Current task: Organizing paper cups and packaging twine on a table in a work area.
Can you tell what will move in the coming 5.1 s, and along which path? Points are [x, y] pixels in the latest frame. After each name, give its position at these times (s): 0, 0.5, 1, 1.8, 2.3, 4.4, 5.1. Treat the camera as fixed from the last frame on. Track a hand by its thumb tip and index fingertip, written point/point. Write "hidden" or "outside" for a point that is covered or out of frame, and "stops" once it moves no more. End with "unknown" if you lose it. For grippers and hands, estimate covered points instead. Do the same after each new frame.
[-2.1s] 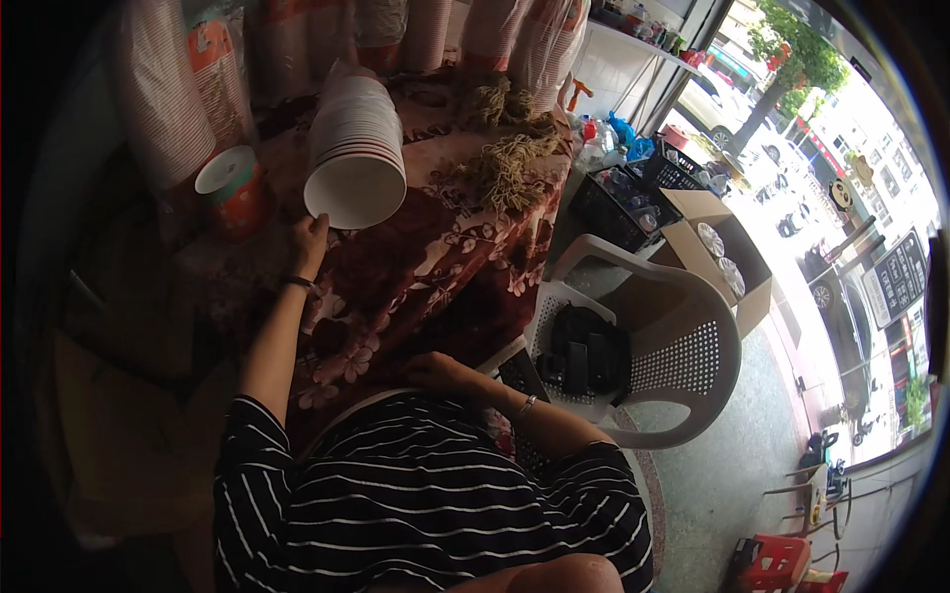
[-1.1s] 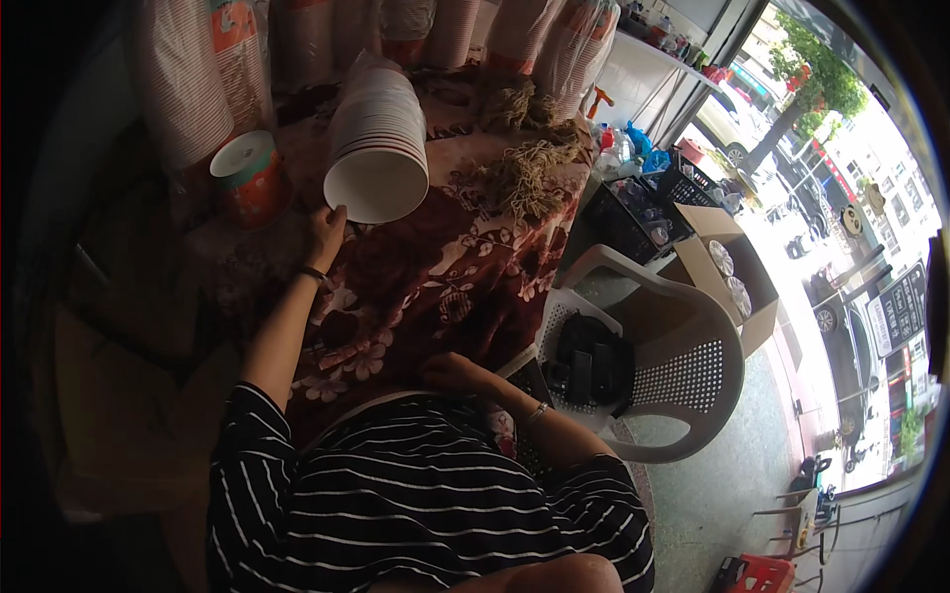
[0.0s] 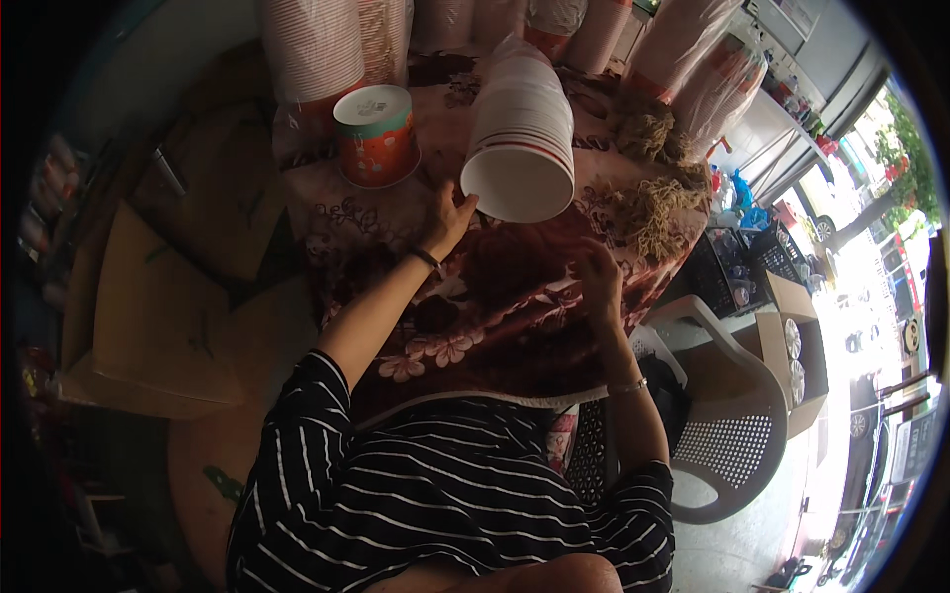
left hand: [480, 194]/[460, 179] [474, 199]/[462, 194] [552, 356]/[550, 340] [609, 385]/[617, 372] [614, 363]/[607, 354] [781, 529]/[884, 503] unknown
right hand: [578, 258]/[580, 243] [553, 216]/[561, 214] [553, 220]/[559, 220] [558, 222]/[563, 223] [550, 222]/[556, 221] [562, 218]/[564, 221] [562, 217]/[564, 216]

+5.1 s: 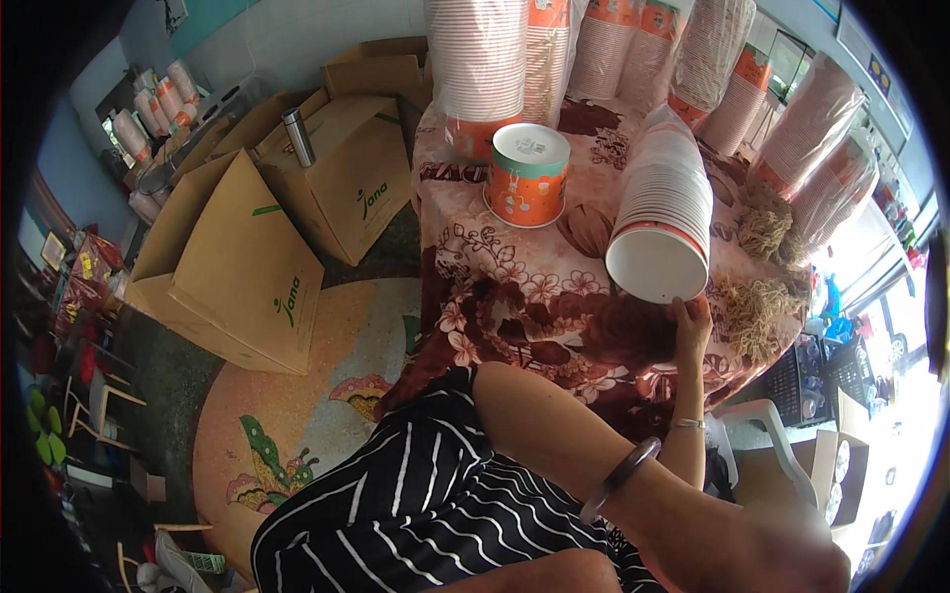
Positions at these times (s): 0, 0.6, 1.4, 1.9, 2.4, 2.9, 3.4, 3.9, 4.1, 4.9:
orange paper bucket with white inside: [658, 262] [655, 256] [641, 246] [643, 259] [642, 260] [637, 260] [648, 262] stops
bundle of tan twine: hidden hidden hidden hidden [760, 312] [760, 326] [718, 358] [724, 347] [776, 317] [764, 303]
single strand of twine: hidden hidden hidden hidden hidden [705, 342] [647, 366] [638, 345] [649, 313] [590, 317]
right hand: [680, 297]/[682, 296] [679, 294]/[683, 289] [666, 285]/[666, 286] [745, 333]/[748, 327] [735, 345]/[732, 337] [663, 355]/[659, 337] [619, 370]/[619, 349] [719, 354]/[724, 350] [776, 328]/[770, 331] [753, 311]/[743, 310]

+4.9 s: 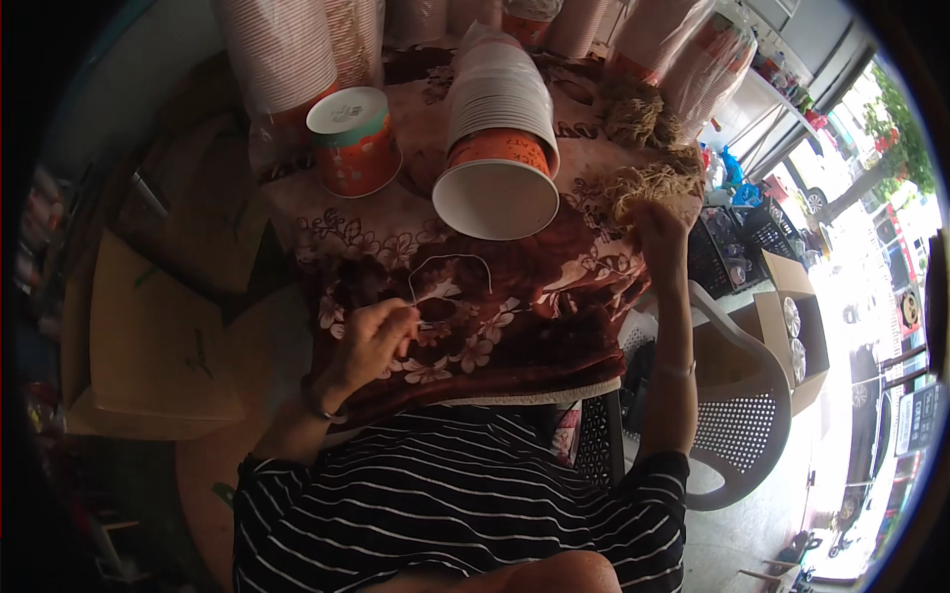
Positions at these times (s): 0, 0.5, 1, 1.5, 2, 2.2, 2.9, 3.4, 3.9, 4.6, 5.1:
bundle of tan twine: [647, 193] [646, 207] [671, 193] [640, 202] [670, 173] [635, 205] [417, 268] [417, 275] [450, 261] [485, 228] [565, 226]
single strand of twine: [450, 264] [455, 276] [446, 156] hidden hidden hidden hidden hidden hidden hidden hidden
left hand: [415, 310]/[413, 332] [465, 327]/[452, 333] [336, 139]/[346, 167] [327, 207]/[322, 187] [427, 251]/[435, 224] [518, 251]/[524, 199] [418, 211]/[425, 231] [408, 225]/[408, 245] [411, 251]/[442, 252] [410, 289]/[424, 282] [408, 300]/[417, 288]
right hand: [639, 204]/[628, 206] [486, 348]/[476, 347] [617, 178]/[616, 175] [654, 185]/[652, 171] [695, 152]/[685, 136] [635, 188]/[620, 172] [521, 258]/[513, 251] [445, 291]/[441, 259] [527, 184]/[516, 188] [609, 119]/[589, 116] [632, 47]/[599, 42]

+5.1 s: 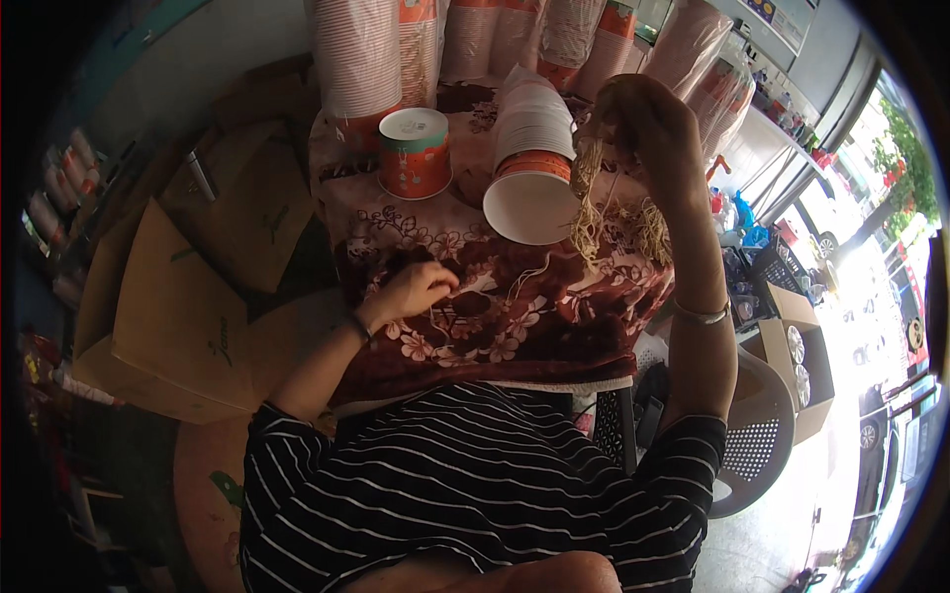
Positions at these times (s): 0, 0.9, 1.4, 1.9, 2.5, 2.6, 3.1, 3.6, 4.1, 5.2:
bundle of tan twine: [589, 185] [554, 218] [566, 230] [559, 209] [657, 163] [689, 163] [704, 190] [662, 217] stops
small tangle of loose twine strands: [469, 308] hidden hidden [469, 325] [460, 319] [455, 323] [461, 331] [456, 331] [455, 332] [464, 301]
left hand: [450, 288]/[459, 280] [505, 221]/[515, 231] [528, 298]/[527, 296] [483, 318]/[489, 321] [439, 316]/[434, 327] [431, 321]/[427, 329] [442, 328]/[444, 314] [431, 311]/[433, 299] [432, 315]/[434, 308] [475, 230]/[476, 237]
right hand: [629, 86]/[609, 84] [610, 102]/[593, 112] [633, 101]/[616, 109] [673, 76]/[653, 73] [771, 44]/[758, 35] [791, 34]/[773, 30] [754, 113]/[742, 112] [693, 186]/[696, 179] [518, 307]/[517, 292] [618, 211]/[613, 213]

